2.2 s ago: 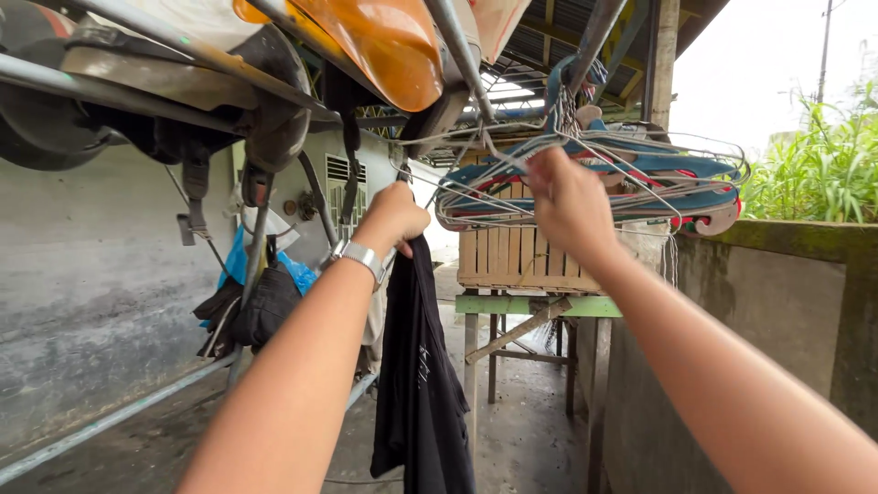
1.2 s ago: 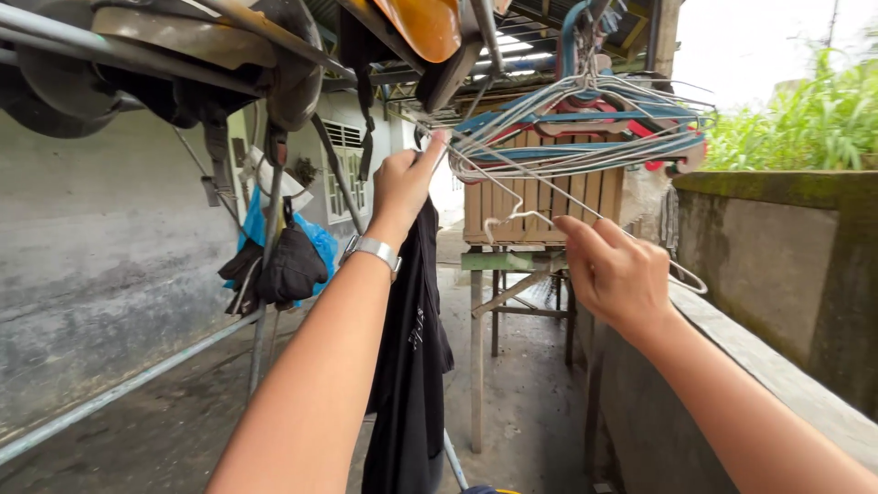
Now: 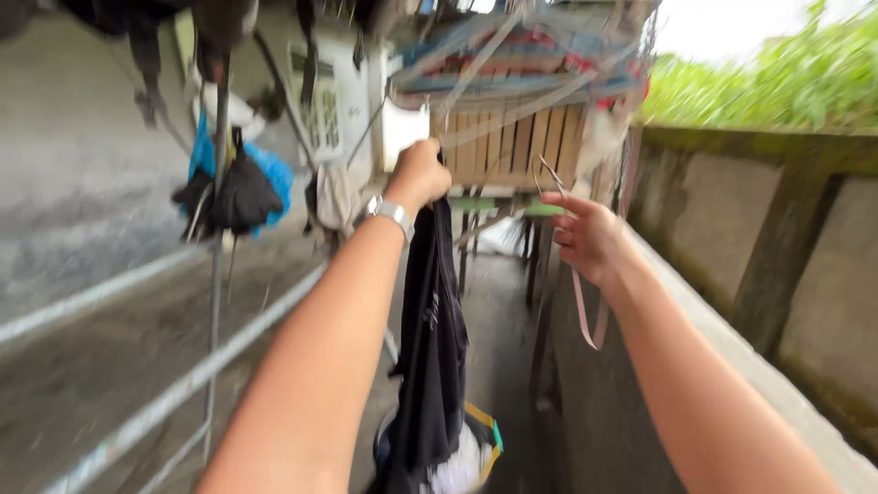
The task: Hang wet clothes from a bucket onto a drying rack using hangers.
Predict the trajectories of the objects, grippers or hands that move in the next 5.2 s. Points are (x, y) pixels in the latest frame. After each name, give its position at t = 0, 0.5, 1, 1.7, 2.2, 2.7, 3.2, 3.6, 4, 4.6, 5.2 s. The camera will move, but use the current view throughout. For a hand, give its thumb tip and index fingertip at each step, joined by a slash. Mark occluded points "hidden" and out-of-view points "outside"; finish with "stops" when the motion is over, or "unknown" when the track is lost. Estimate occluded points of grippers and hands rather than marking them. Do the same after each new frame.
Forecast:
black Nike T-shirt: (431, 336) (420, 418) (429, 422) (430, 441) (417, 454) (452, 452) (468, 429) (474, 420) (428, 394) (335, 425) outside
white wire hanger: (576, 254) (434, 349) (490, 386) (527, 309) (474, 315) (458, 317) (488, 238) (493, 233) (474, 197) (303, 118) outside
left hand: (435, 172)/(439, 157) (419, 261)/(427, 242) (367, 272)/(377, 249) (400, 315)/(399, 278) (415, 296)/(406, 258) (360, 303)/(361, 290) (389, 305)/(388, 321) (402, 276)/(390, 273) (343, 220)/(333, 220) (116, 179)/(74, 191) unknown
right hand: (563, 198)/(547, 202) (433, 324)/(433, 330) (483, 355)/(486, 358) (557, 273)/(538, 295) (484, 275)/(485, 304) (446, 315)/(469, 325) (490, 222)/(488, 236) (491, 210)/(492, 232) (492, 221)/(491, 209) (402, 147)/(414, 154) outside

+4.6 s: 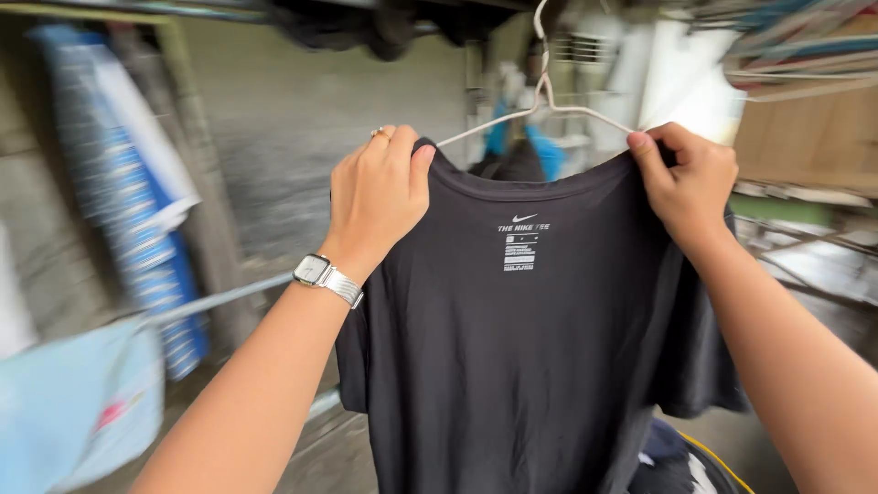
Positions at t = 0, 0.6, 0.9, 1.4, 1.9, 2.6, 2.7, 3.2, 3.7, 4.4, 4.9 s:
black Nike T-shirt: (514, 343) (326, 390) outside hidden hidden hidden hidden hidden hidden hidden hidden
white wire hanger: (543, 110) (238, 165) outside hidden hidden hidden hidden hidden hidden hidden hidden
left hand: (427, 150)/(408, 156) (76, 270)/(39, 297) unknown
right hand: (634, 135)/(648, 143) (322, 170)/(337, 182) (2, 212)/(47, 222) unknown

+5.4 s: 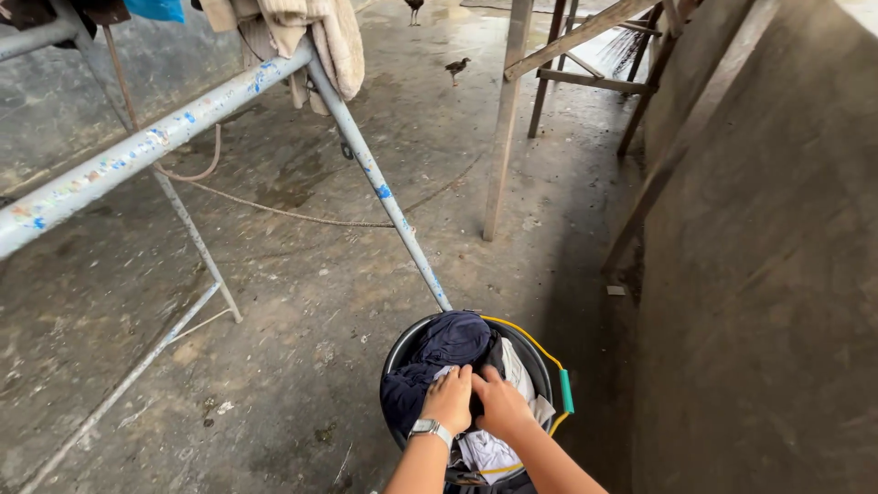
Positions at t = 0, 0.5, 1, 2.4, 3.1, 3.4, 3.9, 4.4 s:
black T-shirt with white lettering: (483, 384) (475, 397) (487, 345) (512, 289) (581, 207) (611, 165) (625, 41) (590, 90)
left hand: (459, 399)/(468, 373) (460, 431)/(456, 387) (463, 389)/(449, 319) (542, 161)/(519, 138) outside outside outside outside
right hand: (484, 424)/(470, 374) (495, 412)/(493, 380) (523, 320)/(513, 310) (581, 56)/(566, 56) outside outside outside unknown

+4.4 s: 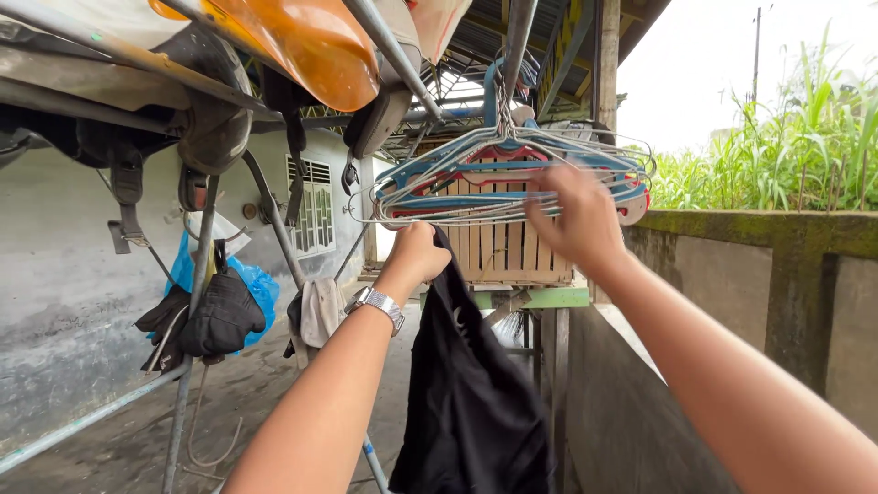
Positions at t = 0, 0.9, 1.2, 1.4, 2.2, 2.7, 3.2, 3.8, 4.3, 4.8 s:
black T-shirt with white lettering: (466, 391) (409, 389) (423, 398) (443, 400) outside outside outside outside outside outside
white wire hanger with purple tip: (528, 178) (451, 216) (495, 307) (479, 390) (538, 398) (509, 376) (496, 424) (501, 360) (515, 325) (520, 332)
left hand: (440, 254)/(435, 250) (395, 251)/(392, 247) (419, 265)/(402, 265) (438, 261)/(420, 269) (425, 391)/(442, 368) (439, 415)/(450, 409) (409, 396)/(417, 384) (430, 398)/(431, 357) (408, 397)/(404, 348) (452, 383)/(440, 381)
right hand: (529, 205)/(535, 190) (469, 162)/(503, 190) (496, 269)/(490, 273) (464, 343)/(473, 340) (567, 371)/(545, 368) (546, 351)/(536, 379) (510, 418)/(530, 449) (500, 348)/(498, 356) (513, 310)/(514, 324) (514, 321)/(519, 338)

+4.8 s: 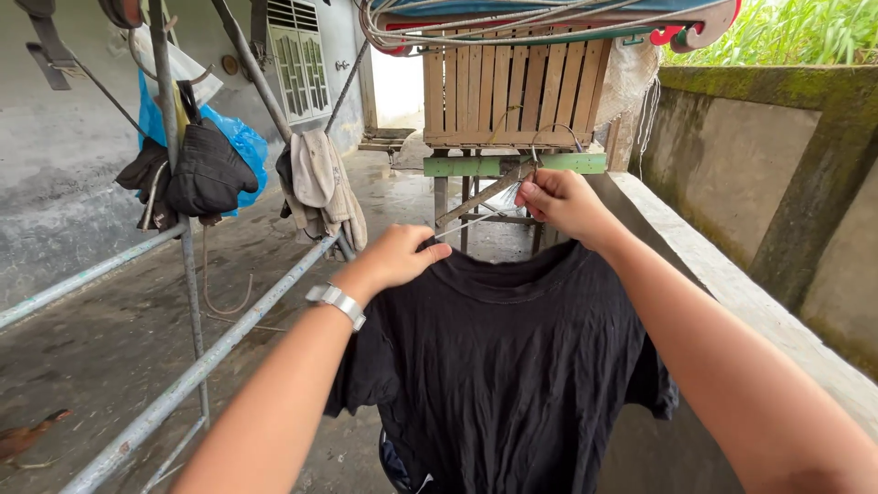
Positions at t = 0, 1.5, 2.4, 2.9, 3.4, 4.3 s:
black T-shirt with white lettering: (514, 370) (507, 335) (410, 328) (72, 471) hidden hidden
white wire hanger with purple tip: (528, 199) (526, 161) (404, 147) outside hidden hidden
left hand: (451, 252)/(438, 251) (423, 205)/(404, 209) (276, 201)/(246, 218) unknown
right hand: (523, 186)/(526, 206) (559, 172)/(576, 176) (445, 166)/(482, 180) (41, 184)/(69, 185) unknown

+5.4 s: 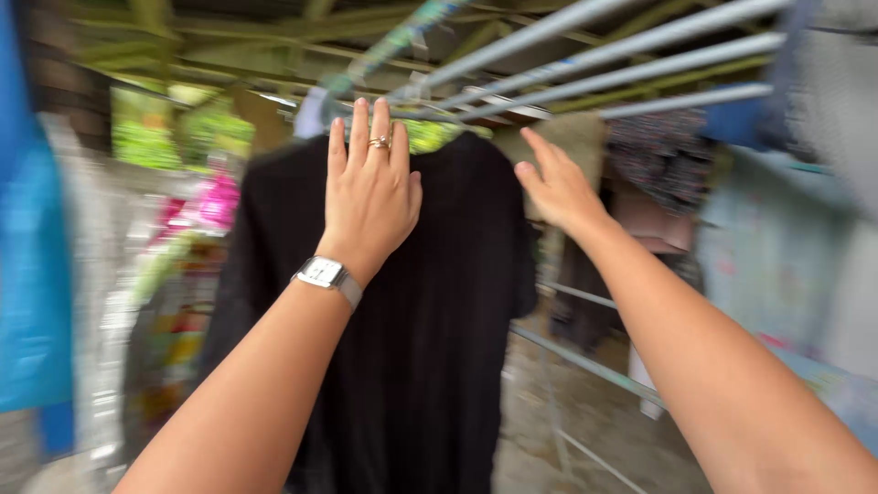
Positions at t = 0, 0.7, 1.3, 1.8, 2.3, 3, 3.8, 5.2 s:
left hand: (413, 175)/(392, 117) outside unknown

